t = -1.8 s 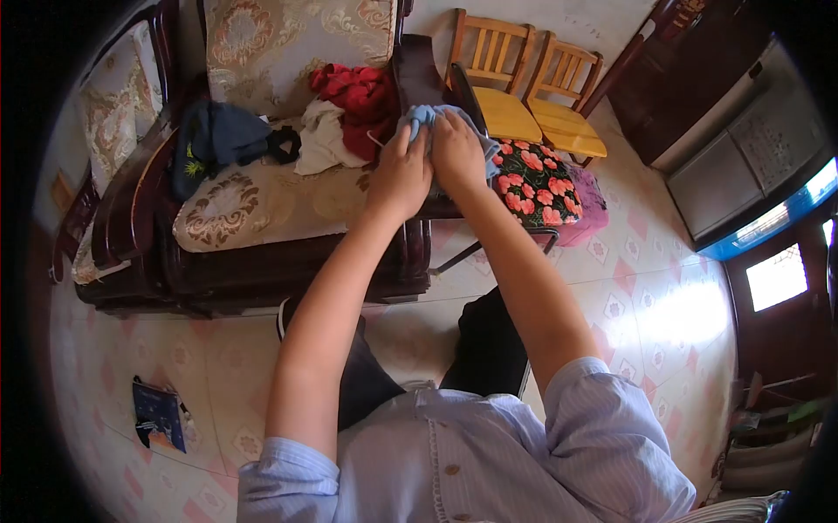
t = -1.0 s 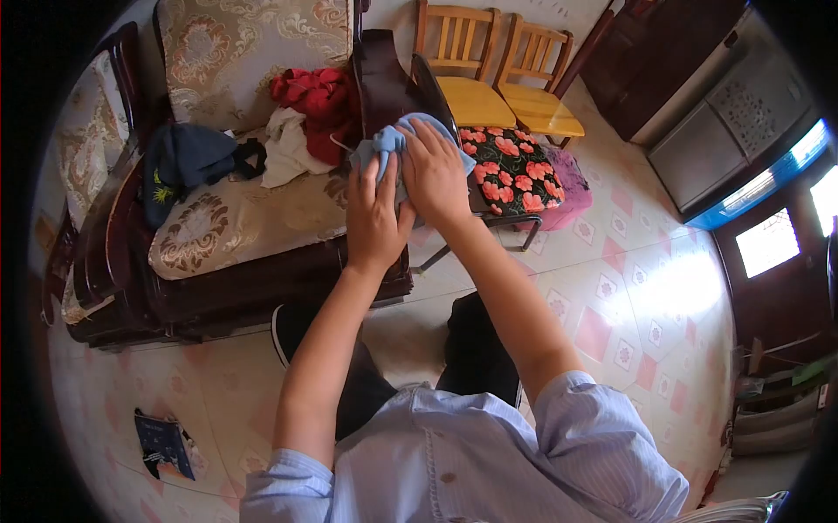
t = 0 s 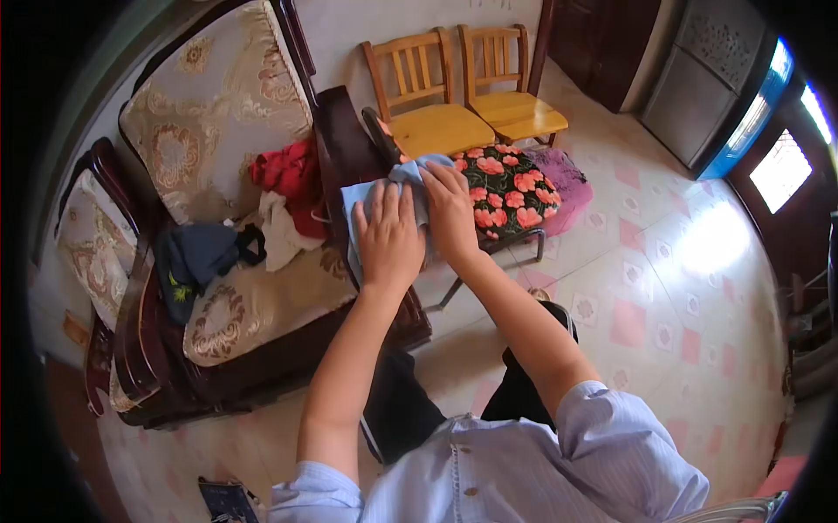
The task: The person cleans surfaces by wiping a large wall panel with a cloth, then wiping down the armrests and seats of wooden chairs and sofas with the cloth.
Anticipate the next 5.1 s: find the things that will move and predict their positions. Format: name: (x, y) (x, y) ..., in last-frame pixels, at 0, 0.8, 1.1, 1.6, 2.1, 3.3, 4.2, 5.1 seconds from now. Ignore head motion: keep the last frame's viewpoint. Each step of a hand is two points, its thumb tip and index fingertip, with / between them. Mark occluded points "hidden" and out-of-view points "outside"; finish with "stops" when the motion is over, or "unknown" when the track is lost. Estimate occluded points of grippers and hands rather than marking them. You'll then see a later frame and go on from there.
light blue cloth: (399, 194) (372, 137) (392, 162) (421, 214) (381, 140) (510, 203) (495, 184) (517, 170)
left hand: (413, 228)/(407, 187) (381, 133)/(364, 110) (407, 159)/(396, 138) (454, 215)/(444, 191) (409, 141)/(394, 126) (521, 216)/(510, 194) (491, 189)/(485, 176) (514, 169)/(510, 160)
right hand: (431, 194)/(424, 170) (382, 115)/(379, 115) (412, 149)/(407, 148) (445, 208)/(437, 196) (405, 149)/(400, 138) (523, 202)/(513, 183) (506, 176)/(494, 166) (533, 164)/(522, 156)

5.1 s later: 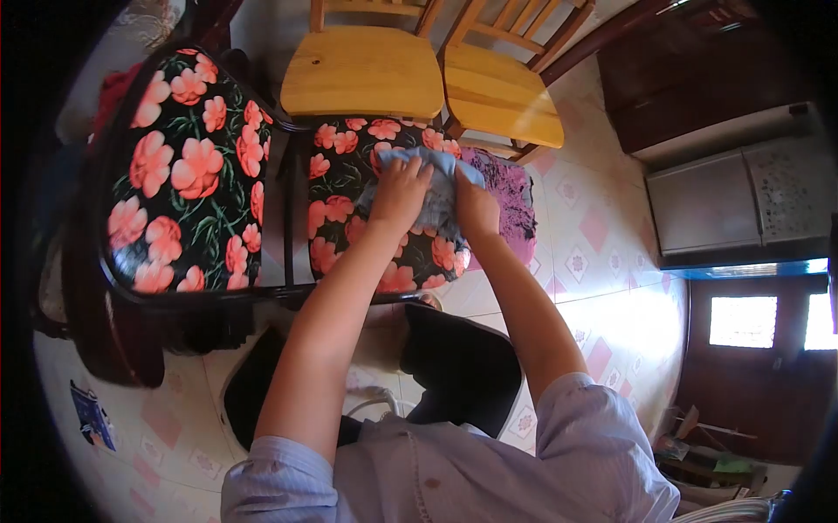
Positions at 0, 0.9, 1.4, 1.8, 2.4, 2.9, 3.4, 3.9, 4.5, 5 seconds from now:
light blue cloth: (432, 187) (358, 255) (357, 164) (398, 144) (428, 256) (364, 284) (418, 240) (417, 153) (347, 180) (373, 273)
left hand: (425, 186)/(429, 168) (344, 269)/(337, 243) (334, 168)/(337, 146) (382, 141)/(382, 132) (410, 258)/(416, 238) (343, 298)/(346, 271) (398, 246)/(404, 222) (402, 158)/(407, 139) (324, 187)/(328, 163) (344, 282)/(349, 256)
right hand: (464, 190)/(456, 167) (390, 238)/(370, 211) (383, 154)/(370, 132) (422, 134)/(413, 120) (458, 254)/(449, 227) (399, 274)/(379, 247) (447, 235)/(441, 209) (444, 155)/(440, 135) (377, 178)/(365, 157) (402, 264)/(387, 239)

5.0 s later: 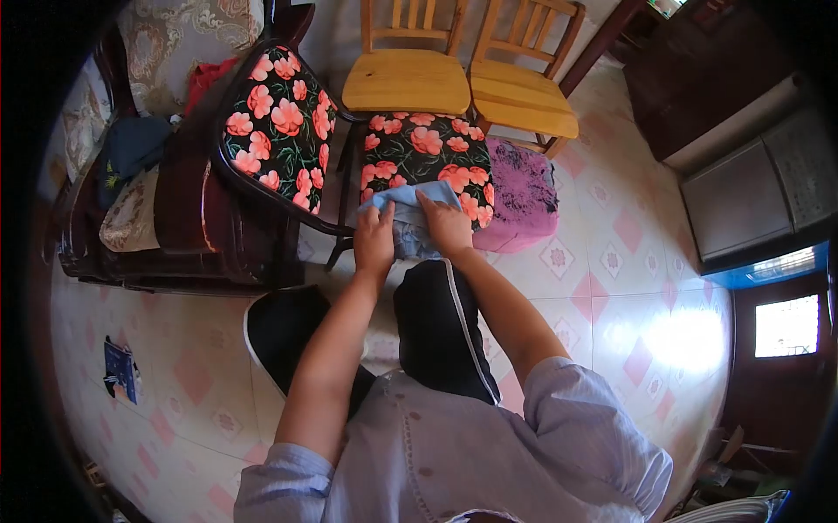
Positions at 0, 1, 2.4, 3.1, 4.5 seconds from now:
light blue cloth: (409, 216) (397, 220) (162, 190) (158, 205) (167, 234)
left hand: (385, 220)/(390, 201) (376, 235)/(384, 214) (162, 210)/(151, 186) (162, 229)/(150, 200) (178, 265)/(156, 237)
right hand: (433, 211)/(421, 190) (421, 201)/(414, 187) (173, 176)/(165, 158) (164, 195)/(157, 171) (174, 243)/(163, 219)

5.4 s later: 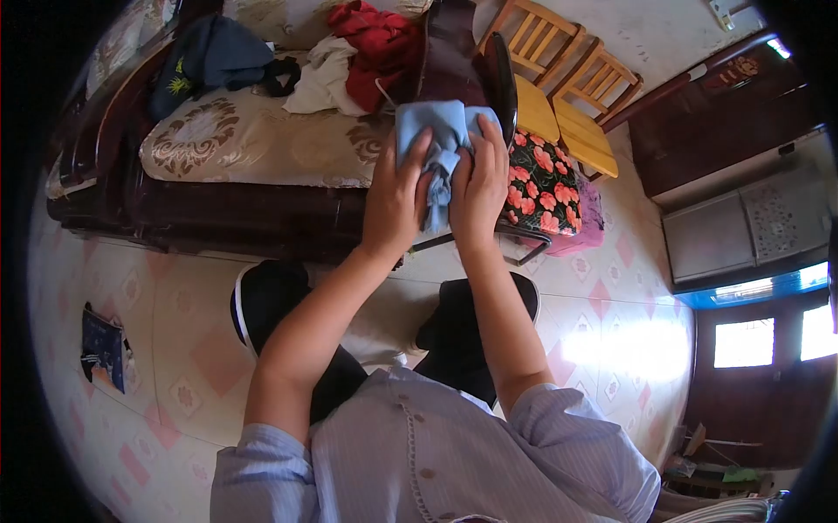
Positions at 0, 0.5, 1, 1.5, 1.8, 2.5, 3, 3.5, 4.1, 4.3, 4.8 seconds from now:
light blue cloth: (441, 148) (443, 170) (447, 169) (446, 174) (444, 178) (377, 210) (382, 200) (304, 222) (281, 203) (233, 205) (249, 209)
left hand: (427, 174)/(428, 132) (418, 196)/(435, 156) (420, 192)/(438, 154) (415, 202)/(434, 163) (418, 209)/(429, 172) (361, 232)/(357, 205) (376, 225)/(378, 202) (289, 237)/(289, 210) (272, 225)/(276, 205) (227, 223)/(230, 205) (244, 224)/(244, 203)
right hand: (464, 153)/(468, 135) (463, 187)/(470, 159) (462, 188)/(466, 158) (463, 199)/(468, 165) (461, 211)/(461, 183) (388, 219)/(385, 197) (396, 211)/(399, 195) (328, 226)/(326, 211) (296, 211)/(296, 195) (240, 208)/(240, 191) (257, 206)/(255, 195)

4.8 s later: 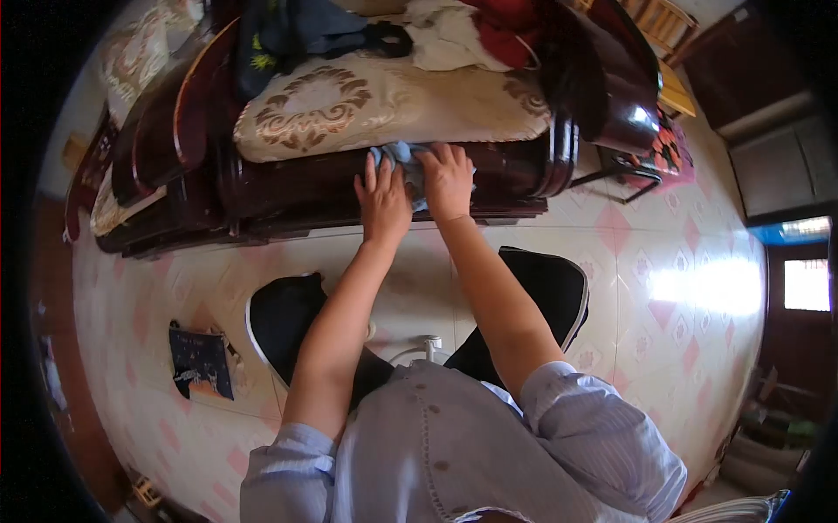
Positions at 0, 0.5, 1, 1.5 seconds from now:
light blue cloth: (410, 171) (468, 168) (324, 175) (266, 183)
left hand: (403, 188)/(398, 166) (442, 190)/(447, 162) (306, 189)/(303, 169) (261, 198)/(253, 177)
right hand: (426, 166)/(420, 155) (497, 169)/(499, 156) (344, 173)/(343, 167) (285, 185)/(279, 173)

